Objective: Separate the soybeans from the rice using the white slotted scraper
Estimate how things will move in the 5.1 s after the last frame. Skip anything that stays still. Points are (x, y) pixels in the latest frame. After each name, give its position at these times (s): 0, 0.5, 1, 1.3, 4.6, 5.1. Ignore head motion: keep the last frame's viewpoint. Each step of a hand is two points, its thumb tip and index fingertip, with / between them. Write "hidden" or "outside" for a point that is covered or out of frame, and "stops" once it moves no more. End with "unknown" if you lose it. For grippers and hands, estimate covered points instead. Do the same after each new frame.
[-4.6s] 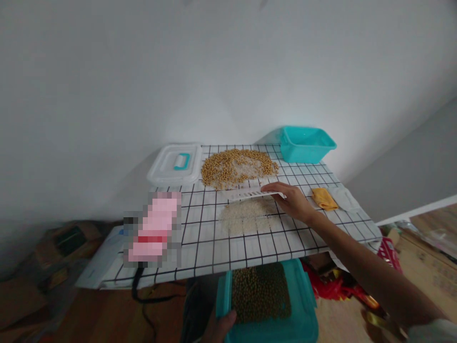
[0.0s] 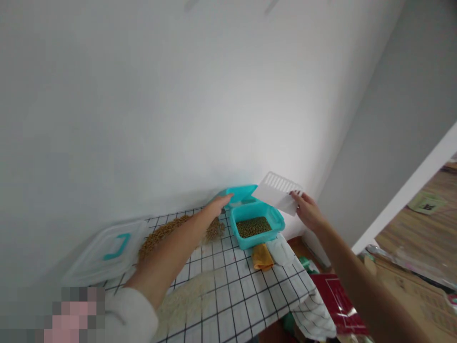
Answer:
white slotted scraper: (277, 192) (256, 187) (238, 182) (229, 184) (203, 285) (206, 295)
teal container with rice: (240, 195) (231, 197) (222, 198) (208, 198) hidden outside

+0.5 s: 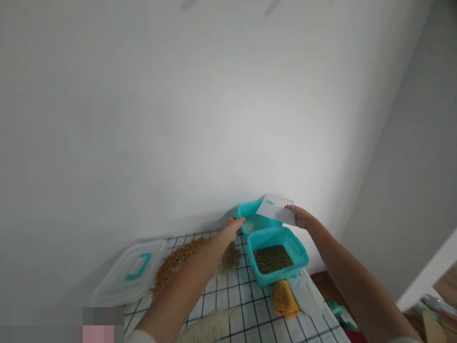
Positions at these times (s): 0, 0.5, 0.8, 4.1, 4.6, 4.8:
white slotted scraper: (276, 210) (257, 204) (248, 206) (219, 324) (222, 338) outside
teal container with rice: (251, 223) (240, 220) (227, 221) hidden outside outside

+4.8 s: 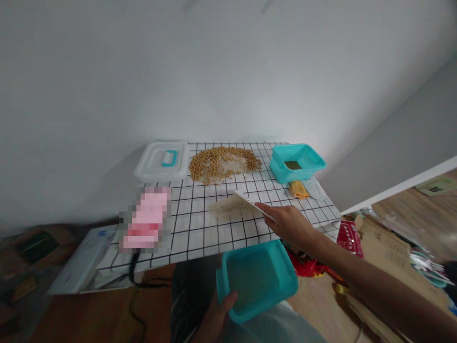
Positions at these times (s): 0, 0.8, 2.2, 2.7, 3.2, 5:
white slotted scraper: (254, 206) (245, 198) (251, 209) (254, 217) (253, 224) (239, 233)
teal container with rice: (258, 280) (258, 273) (257, 273) (258, 270) hidden (244, 274)
pile of white rice: (235, 208) (235, 208) (235, 212) (234, 215) (233, 217) (219, 211)
left hand: (232, 287)/(232, 276) (235, 283)/(233, 268) (232, 283)/(235, 270) (233, 280)/(234, 261) unknown
right hand: (267, 217)/(255, 203) (262, 201)/(251, 195) (262, 216)/(253, 208) (264, 228)/(255, 217) (261, 239)/(254, 225) (254, 251)/(244, 235)

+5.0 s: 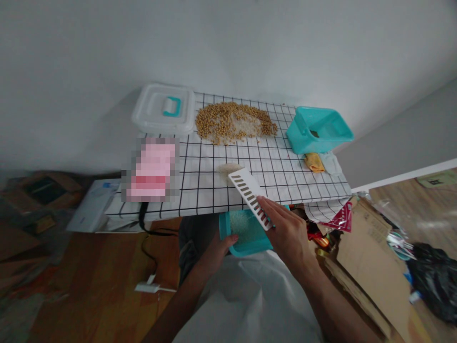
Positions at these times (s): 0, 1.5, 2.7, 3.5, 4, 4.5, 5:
white slotted scraper: (251, 196) (245, 186) (234, 160) (239, 191) (238, 201) (232, 207) (241, 184)
teal container with rice: (248, 233) (251, 231) (244, 231) (242, 231) (239, 235) (240, 234) (242, 232)
pile of white rice: (230, 172) (250, 200) (237, 186) (239, 207) (237, 203) (235, 199) (233, 194)
left hand: (236, 234)/(237, 215) (229, 234)/(229, 216) (221, 235)/(228, 232) (218, 234)/(225, 225) (217, 234)/(225, 223) unknown
right hand: (265, 215)/(256, 198) (265, 199)/(252, 185) (253, 170)/(242, 160) (260, 201)/(246, 189) (260, 214)/(246, 200) (253, 224)/(240, 207) (261, 198)/(245, 182)

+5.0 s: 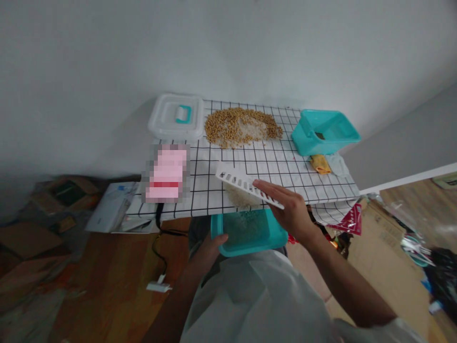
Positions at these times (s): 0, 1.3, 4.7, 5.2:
white slotted scraper: (248, 186) (241, 217) (234, 230) (231, 192)
teal container with rice: (249, 232) (239, 241) hidden (237, 234)
pile of white rice: (241, 195) hidden hidden (228, 205)
right hand: (268, 199)/(253, 183) (263, 232)/(250, 217) (256, 242)/(245, 226) (254, 197)/(238, 189)

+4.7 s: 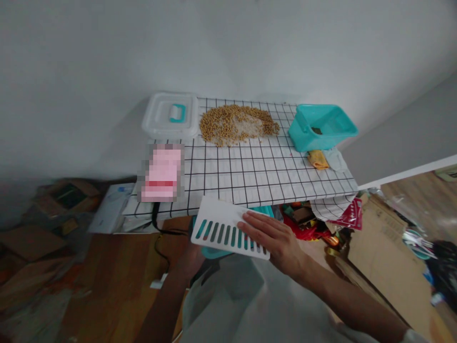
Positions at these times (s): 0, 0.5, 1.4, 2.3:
white slotted scraper: (230, 228) (226, 190) (238, 231) (256, 240)
right hand: (253, 240)/(241, 224) (250, 195)/(234, 186) (262, 243)/(249, 225) (278, 247)/(265, 233)

